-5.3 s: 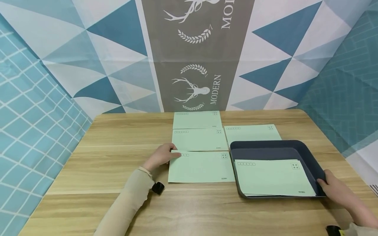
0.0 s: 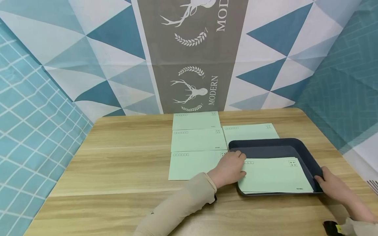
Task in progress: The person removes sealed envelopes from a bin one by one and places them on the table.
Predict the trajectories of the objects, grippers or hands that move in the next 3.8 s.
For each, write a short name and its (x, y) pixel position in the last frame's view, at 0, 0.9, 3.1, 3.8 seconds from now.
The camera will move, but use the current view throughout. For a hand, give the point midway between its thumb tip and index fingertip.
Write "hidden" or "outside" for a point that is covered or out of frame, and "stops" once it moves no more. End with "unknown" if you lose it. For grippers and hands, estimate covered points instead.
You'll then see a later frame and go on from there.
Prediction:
light green envelope: (272, 174) (272, 175) (282, 165) (247, 158)
left hand: (243, 167) (248, 175) (245, 164) (215, 156)

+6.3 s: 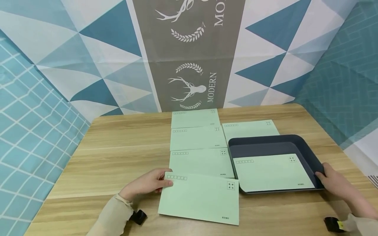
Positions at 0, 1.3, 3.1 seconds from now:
left hand: (171, 183) (168, 187) (167, 190)

